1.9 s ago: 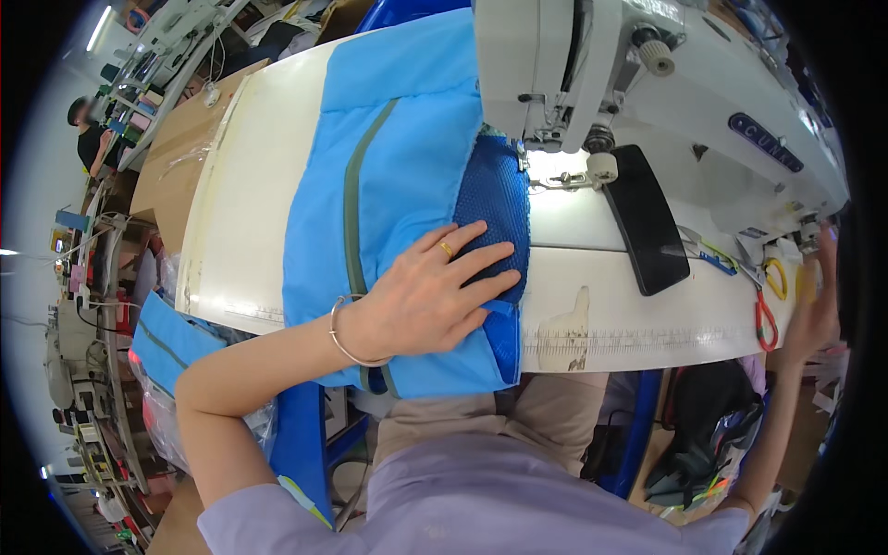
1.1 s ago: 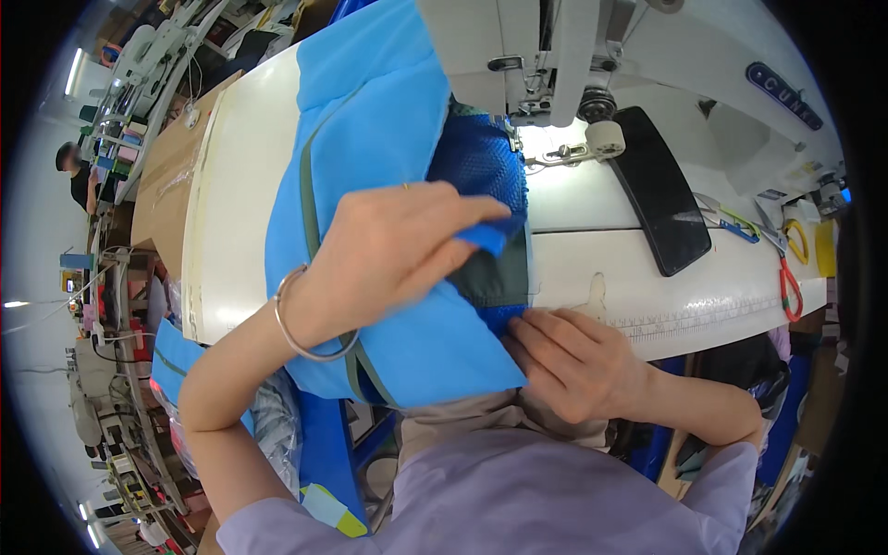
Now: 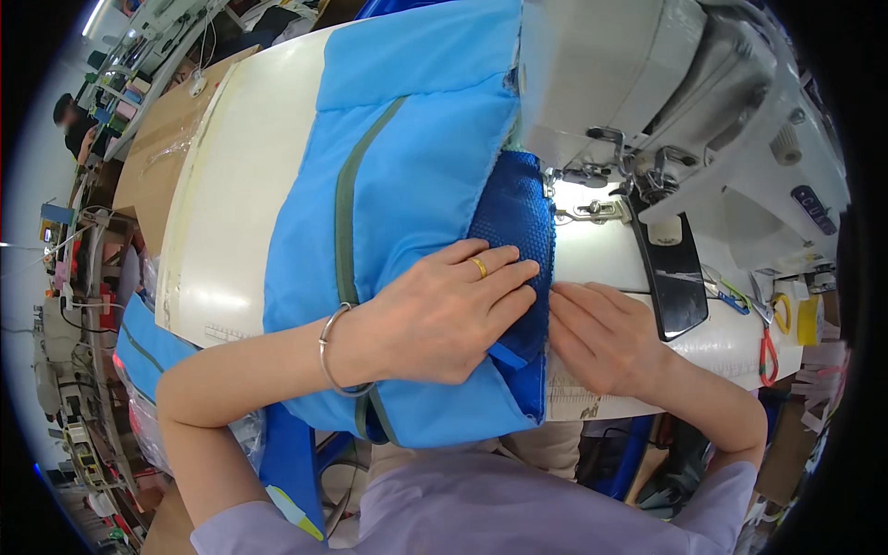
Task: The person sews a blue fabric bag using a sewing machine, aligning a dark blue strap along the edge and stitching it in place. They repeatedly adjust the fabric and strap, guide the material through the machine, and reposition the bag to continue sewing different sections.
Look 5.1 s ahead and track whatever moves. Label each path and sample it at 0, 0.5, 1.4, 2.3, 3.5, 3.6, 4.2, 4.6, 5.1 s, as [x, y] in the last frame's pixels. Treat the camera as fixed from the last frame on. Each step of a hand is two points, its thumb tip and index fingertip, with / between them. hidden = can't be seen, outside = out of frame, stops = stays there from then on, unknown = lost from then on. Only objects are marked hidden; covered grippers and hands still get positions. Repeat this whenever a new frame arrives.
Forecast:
light blue fabric bag with green zipper and mesh lining: [413, 208] [420, 176] [422, 171] [421, 138] [407, 142] [405, 139] [425, 160] [419, 165] [420, 155]
left hand: [469, 335]/[523, 291] [479, 281]/[532, 245] [475, 298]/[517, 277] [502, 256]/[530, 235] [490, 223]/[503, 210] [494, 222]/[506, 210] [490, 229]/[521, 222] [475, 238]/[520, 228] [488, 245]/[525, 234]
right hand: [563, 337]/[553, 313] [564, 289]/[558, 268] [526, 385]/[525, 356] [532, 339]/[528, 308] [511, 350]/[515, 338] [511, 349]/[515, 338] [511, 352]/[521, 346] [515, 355]/[516, 342] [524, 353]/[529, 343]

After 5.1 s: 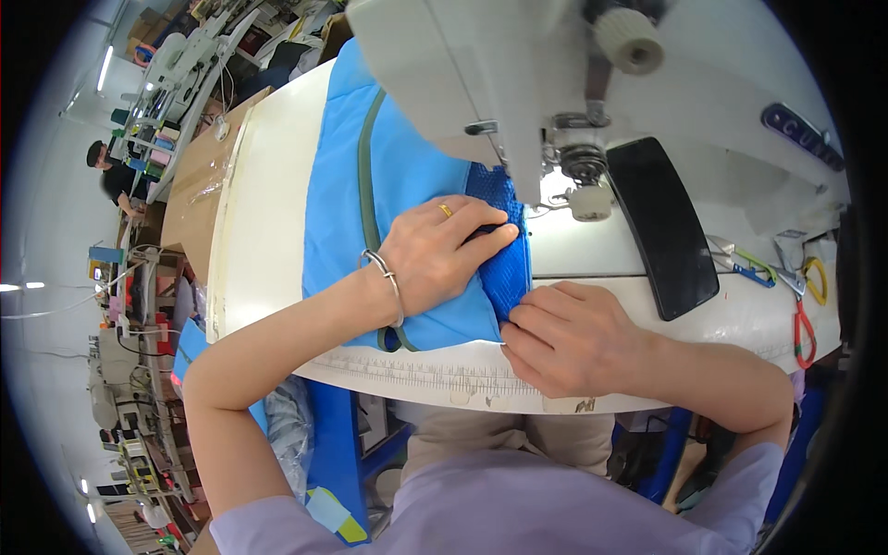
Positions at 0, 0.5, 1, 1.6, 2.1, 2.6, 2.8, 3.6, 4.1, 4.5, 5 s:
light blue fabric bag with green zipper and mesh lining: [400, 173] [409, 150] [400, 141] [399, 133] [399, 138] [402, 135] [404, 143] [335, 220] [304, 215] [227, 245] [231, 229]
left hand: [481, 245]/[512, 230] [494, 220]/[521, 205] [494, 209]/[518, 205] [492, 196]/[505, 198] [488, 208]/[511, 211] [497, 205]/[512, 207] [506, 203]/[515, 207] [394, 312]/[403, 320] [306, 339]/[307, 312] [144, 319]/[151, 290] [165, 319]/[170, 302]
right hand: [522, 347]/[525, 336] [530, 319]/[528, 301] [533, 305]/[531, 291] [607, 170]/[611, 162] [608, 148]/[619, 144] [538, 293]/[538, 280] [540, 292]/[537, 279] [544, 289]/[526, 283] [536, 373]/[545, 328] [541, 362]/[545, 322] [550, 359]/[548, 323]

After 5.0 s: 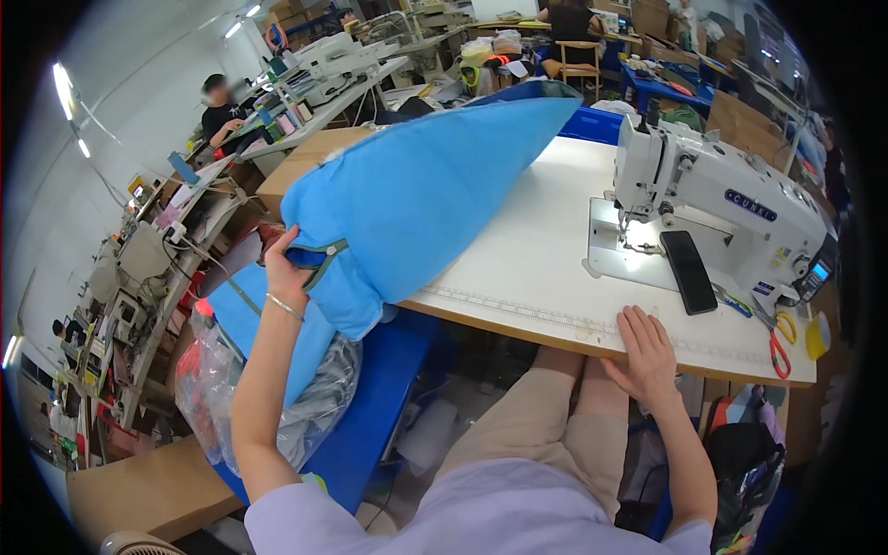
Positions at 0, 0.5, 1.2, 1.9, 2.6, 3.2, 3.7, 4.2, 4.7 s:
light blue fabric bag with green zipper and mesh lining: [409, 194] [398, 203] [405, 223] [401, 239] [311, 315] [522, 295] [491, 270] [480, 281] [528, 272]
left hand: [295, 224]/[307, 216] [284, 255]/[295, 254] [304, 261]/[286, 243] [295, 258]/[302, 242] [90, 214]/[106, 151] [519, 296]/[525, 255] [503, 123]/[503, 121] [534, 256]/[546, 240] [593, 253]/[599, 231]
right hand: [611, 359]/[625, 315] [614, 359]/[626, 315] [620, 357]/[631, 315] [610, 348]/[623, 297] [475, 399]/[445, 365] [519, 395]/[518, 377] [502, 418]/[498, 395] [501, 434]/[507, 442] [536, 426]/[533, 426]

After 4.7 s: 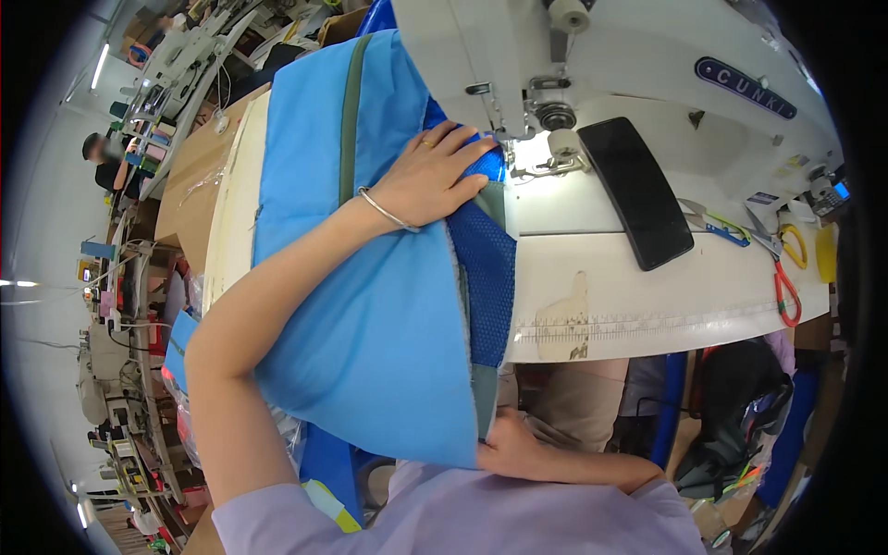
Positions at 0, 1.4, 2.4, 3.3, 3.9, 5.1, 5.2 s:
light blue fabric bag with green zipper and mesh lining: [382, 257] [368, 245] [384, 236] [385, 223] [381, 230] [378, 251] [375, 252]
left hand: [480, 183]/[486, 143] [442, 213]/[431, 215] [474, 255]/[513, 250] [453, 205]/[485, 194] [455, 226]/[508, 201] [450, 226]/[493, 217] [447, 232]/[492, 224]
right hand: [447, 442]/[450, 434] [479, 271]/[459, 221] [541, 223]/[537, 212] [517, 271]/[509, 242] [518, 312]/[513, 290] [514, 329]/[523, 301] [514, 334]/[521, 305]

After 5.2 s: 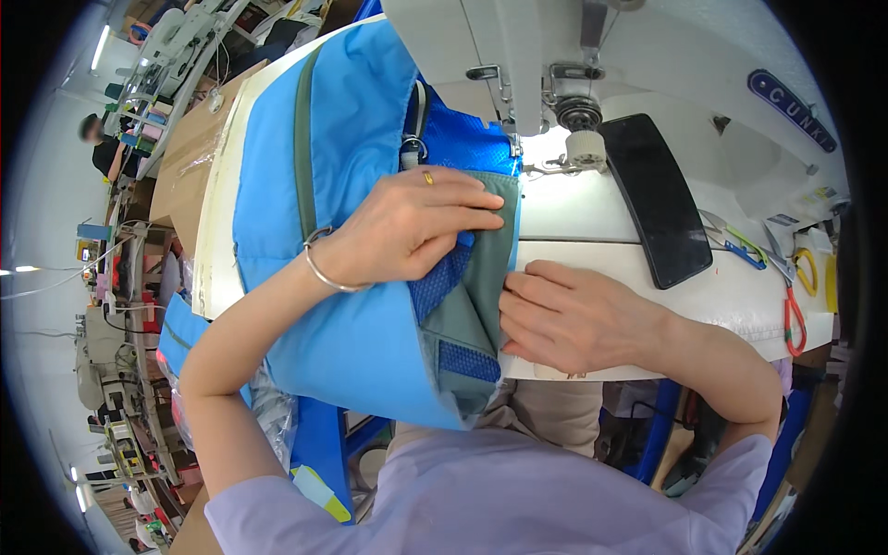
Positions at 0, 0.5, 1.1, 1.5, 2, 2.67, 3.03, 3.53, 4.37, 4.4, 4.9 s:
light blue fabric bag with green zipper and mesh lining: [364, 250] [372, 244] [371, 239] [366, 234] [375, 225] [378, 227] [375, 226] [371, 213] [377, 218] stops
left hand: [443, 229]/[493, 223] [449, 289]/[507, 270] [458, 211]/[448, 186] [460, 207]/[468, 180] [512, 228]/[541, 197] [501, 238]/[507, 218] [498, 238]/[501, 218] [480, 221]/[489, 208] [490, 178]/[485, 168] [488, 177]/[485, 166] [472, 189]/[500, 172]
right hand: [510, 344]/[519, 313] [521, 357]/[521, 332] [529, 295]/[511, 257] [517, 289]/[511, 262] [518, 263]/[527, 250] [524, 256]/[528, 242] [527, 245]/[528, 220] [520, 265]/[519, 249] [511, 332]/[516, 296] [511, 338]/[517, 297] [510, 309]/[510, 282]

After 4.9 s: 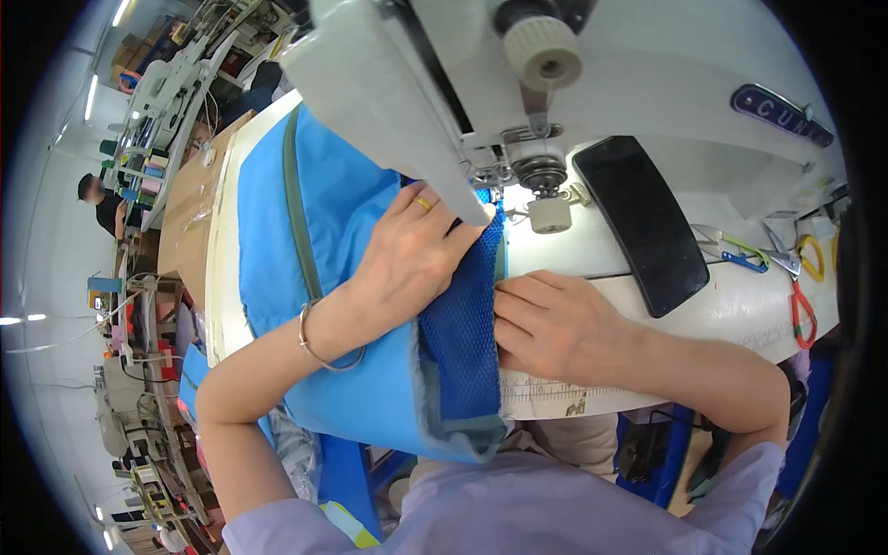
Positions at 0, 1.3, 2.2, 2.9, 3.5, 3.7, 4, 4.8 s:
light blue fabric bag with green zipper and mesh lining: [364, 284] [366, 267] [369, 263] [372, 291] [368, 317] [367, 319] [370, 310] [365, 307]
left hand: [455, 237]/[481, 218] [457, 238]/[488, 206] [454, 233]/[484, 195] [438, 314]/[477, 292] [465, 297]/[488, 305] [461, 321]/[478, 327] [458, 372]/[497, 379] [454, 340]/[505, 323]
right hand: [505, 351]/[502, 326] [530, 314]/[512, 298] [521, 301]/[508, 285] [528, 445]/[519, 424] [431, 487]/[471, 494] [430, 490]/[473, 497] [433, 475]/[468, 483] [445, 476]/[465, 479]

